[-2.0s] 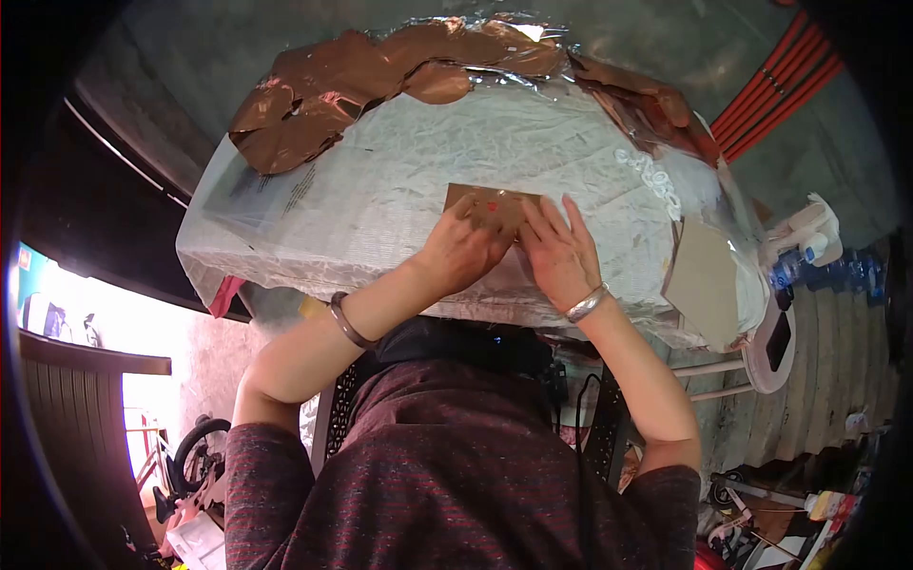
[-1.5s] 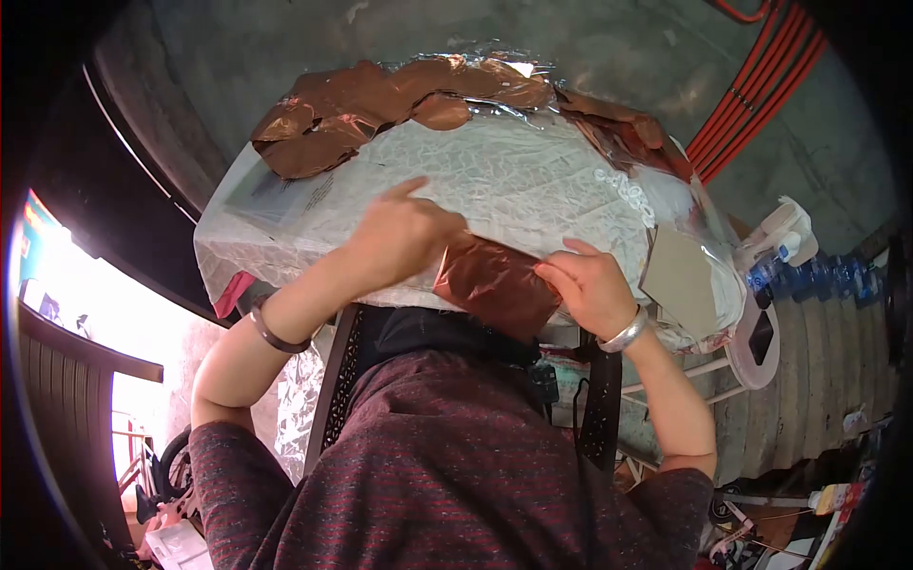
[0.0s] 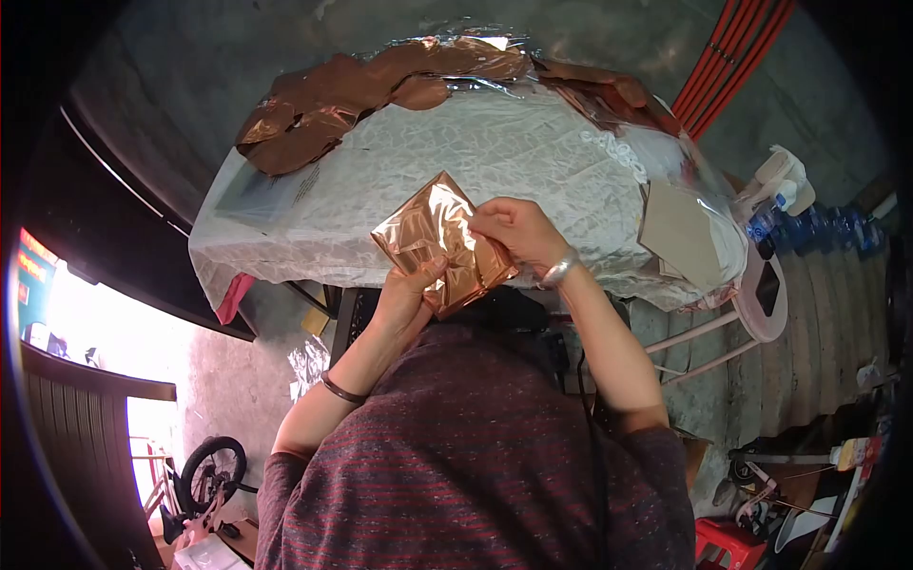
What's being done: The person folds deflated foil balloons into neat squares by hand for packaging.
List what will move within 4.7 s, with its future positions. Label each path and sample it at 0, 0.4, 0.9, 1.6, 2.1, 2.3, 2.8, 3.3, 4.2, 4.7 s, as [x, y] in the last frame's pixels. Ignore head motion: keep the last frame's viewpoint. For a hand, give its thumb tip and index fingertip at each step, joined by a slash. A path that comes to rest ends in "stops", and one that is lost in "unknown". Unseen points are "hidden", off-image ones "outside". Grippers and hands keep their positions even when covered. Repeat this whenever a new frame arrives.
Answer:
rose-gold foil balloon: [444, 245] [423, 237] [460, 152] [469, 202] [468, 214] [466, 228] [464, 234] [480, 206] [489, 186] [490, 175]
left hand: [441, 255]/[446, 240] [409, 245]/[421, 232] [419, 185]/[419, 161] [427, 202]/[428, 186] [416, 167]/[423, 155] [430, 177]/[438, 164] [451, 201]/[468, 189] [439, 158]/[449, 136] [460, 208]/[470, 197] [464, 201]/[468, 193]
right hand: [476, 212]/[469, 219] [501, 234]/[486, 231] [530, 191]/[524, 171] [535, 204]/[531, 180] [519, 175]/[512, 165] [535, 223]/[524, 208] [527, 219]/[513, 207] [522, 172]/[530, 179] [522, 168]/[520, 153] [516, 216]/[513, 198]

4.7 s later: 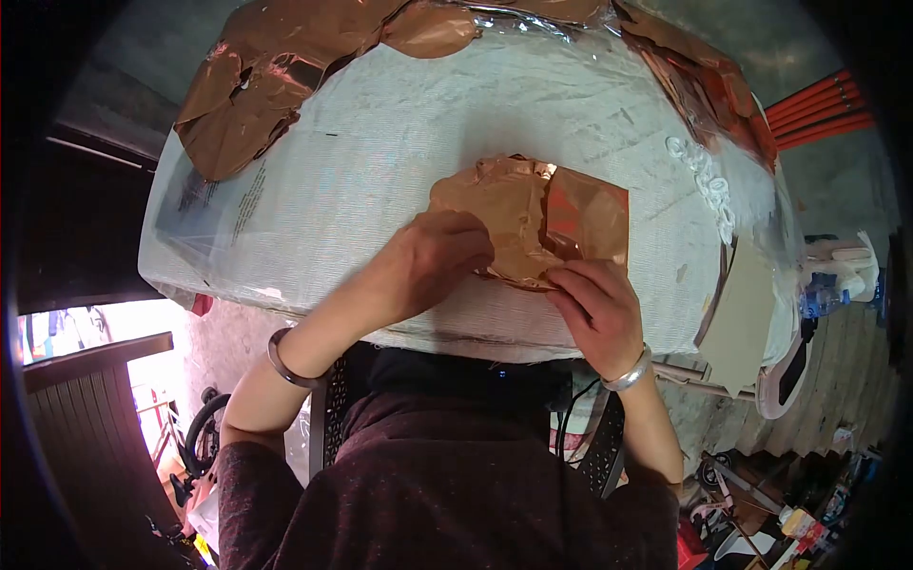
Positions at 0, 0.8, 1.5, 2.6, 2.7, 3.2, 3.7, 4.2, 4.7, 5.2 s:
rose-gold foil balloon: [531, 224] [531, 221] [530, 220] [533, 223] [533, 224] [526, 224] [528, 218] [530, 230] [499, 287] [510, 299]
left hand: [480, 272]/[488, 259] [483, 282]/[491, 271] [489, 281]/[498, 270] [502, 269]/[491, 266] [503, 268]/[492, 265] [484, 325]/[498, 297] [492, 305]/[513, 263] [540, 174]/[548, 158] [447, 281]/[441, 251] [497, 311]/[539, 276]
right hand: [555, 297]/[559, 273] [552, 299]/[555, 271] [529, 292]/[532, 276] [521, 347]/[546, 285] [507, 348]/[530, 283] [498, 339]/[522, 283] [493, 338]/[523, 284] [500, 339]/[525, 287] [546, 335]/[543, 320] [549, 336]/[545, 323]

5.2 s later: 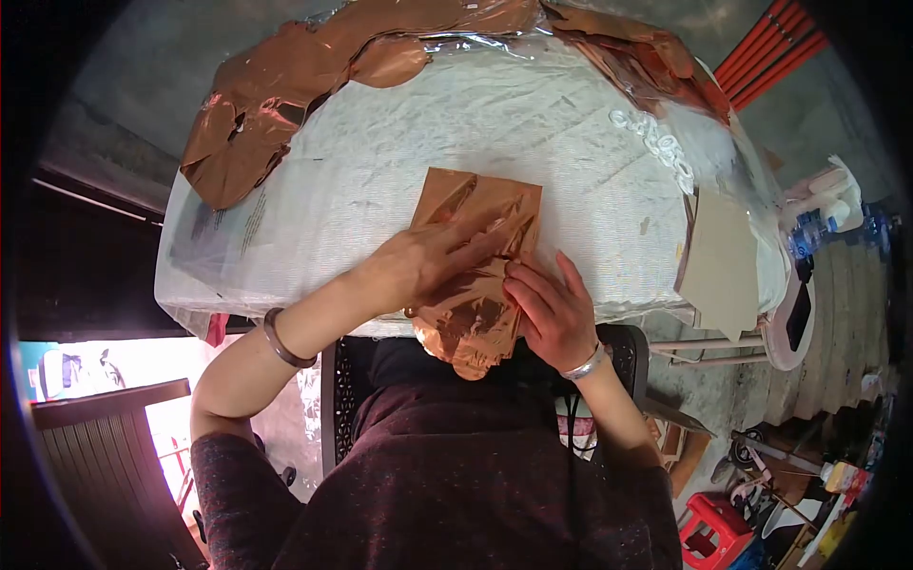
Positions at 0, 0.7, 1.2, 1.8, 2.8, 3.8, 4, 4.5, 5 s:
left hand: [467, 278]/[497, 240] [451, 220]/[472, 173] [491, 254]/[526, 227] [488, 258]/[524, 238] [419, 196]/[410, 210] [421, 222]/[411, 202] [414, 228]/[412, 202] [422, 221]/[419, 199] [429, 218]/[439, 180]
right hand: [522, 298]/[513, 283] [524, 297]/[514, 283] [525, 297]/[516, 285] [550, 227]/[546, 183] unknown

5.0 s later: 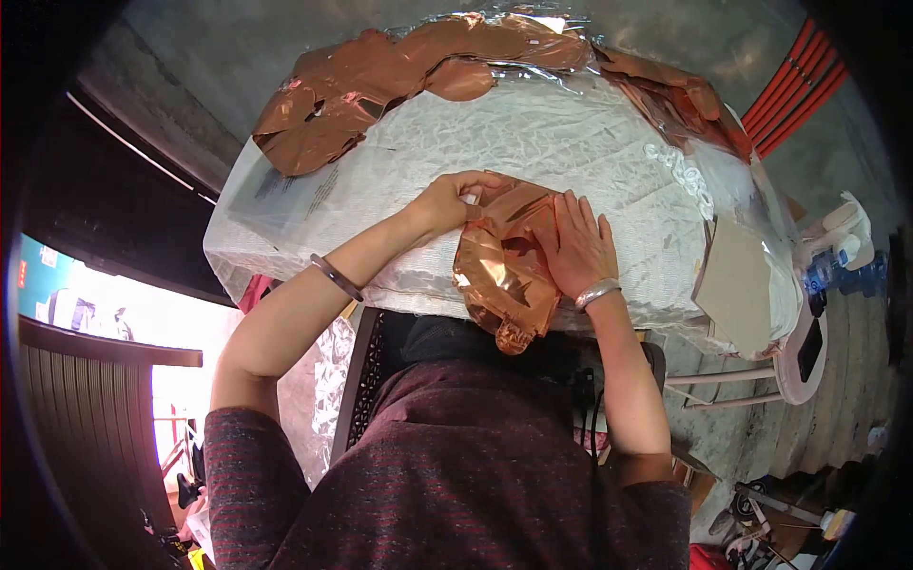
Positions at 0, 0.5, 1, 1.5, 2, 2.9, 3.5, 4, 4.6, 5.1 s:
left hand: [485, 210]/[497, 180] [493, 185]/[501, 171] [484, 204]/[478, 173] [481, 210]/[476, 168] [483, 216]/[485, 205] [440, 250]/[465, 230] [447, 275]/[480, 226] [455, 277]/[500, 243] [463, 246]/[497, 217] [460, 239]/[500, 230]

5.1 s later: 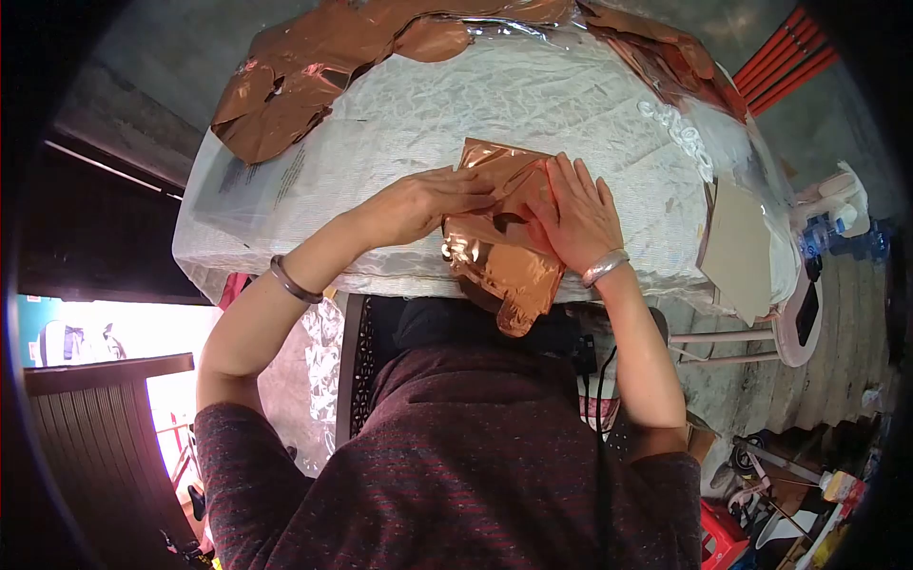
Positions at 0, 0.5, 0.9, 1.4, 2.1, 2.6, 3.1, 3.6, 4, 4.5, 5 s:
rose-gold foil balloon: [504, 231] [508, 236] [509, 253] [510, 259] [507, 209] [512, 199] [510, 238] [502, 202] [504, 202] [502, 203] [496, 202]
left hand: [447, 213]/[492, 201] [441, 219]/[485, 208] [447, 252]/[483, 226] [462, 268]/[474, 246] [465, 230]/[452, 243] [474, 219]/[466, 207] [461, 270]/[478, 252] [478, 225]/[470, 223] [477, 217]/[462, 222] [476, 216]/[459, 220] [566, 292]/[546, 218]
right hand: [533, 199]/[555, 159] [584, 275]/[579, 220] [569, 261]/[558, 241] [563, 265]/[565, 250] [563, 215]/[577, 184] [561, 227]/[572, 198] [577, 267]/[567, 247] [556, 212]/[567, 191] [551, 205]/[564, 184] [524, 267]/[545, 211] [527, 269]/[543, 215]

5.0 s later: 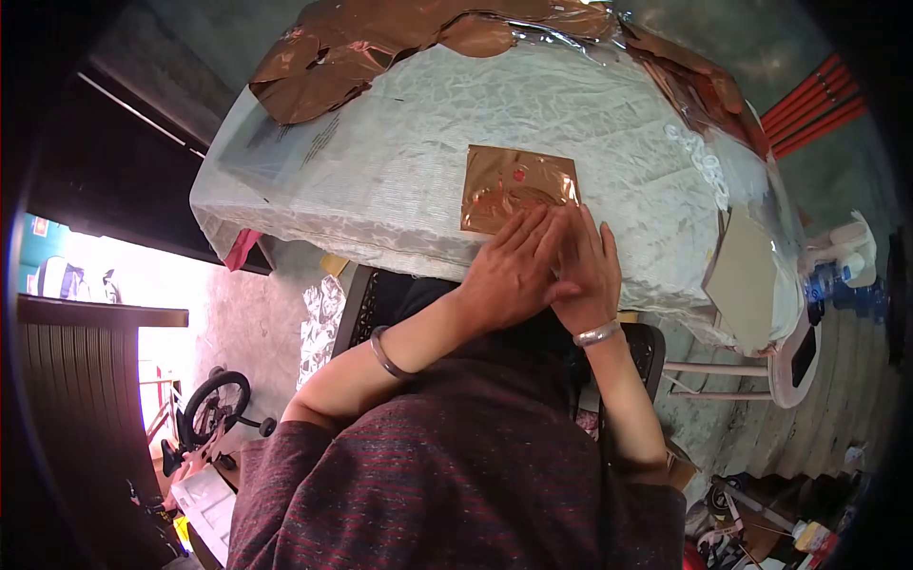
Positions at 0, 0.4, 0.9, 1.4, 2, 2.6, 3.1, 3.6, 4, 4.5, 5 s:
rose-gold foil balloon: [518, 192] [523, 192] [525, 186] [525, 175] [542, 285] [467, 267] [482, 263] [531, 202] [532, 200] [534, 233] [543, 232]
left hand: [574, 288]/[565, 213] [512, 264]/[507, 183] [489, 224]/[514, 175] [518, 200]/[523, 193] [399, 276]/[460, 238] [425, 250]/[469, 237] [446, 261]/[486, 246] [462, 194]/[465, 144] [474, 227]/[486, 194] [467, 265]/[496, 233] [532, 211]/[568, 195]
right hand: [538, 264]/[561, 213] [533, 258]/[561, 209] [556, 239]/[563, 205] [554, 205]/[547, 188] [609, 300]/[592, 325] [585, 313]/[554, 283] [553, 306]/[543, 273] [621, 217]/[602, 196] [599, 194]/[595, 156] [629, 281]/[635, 260] [564, 289]/[552, 269]

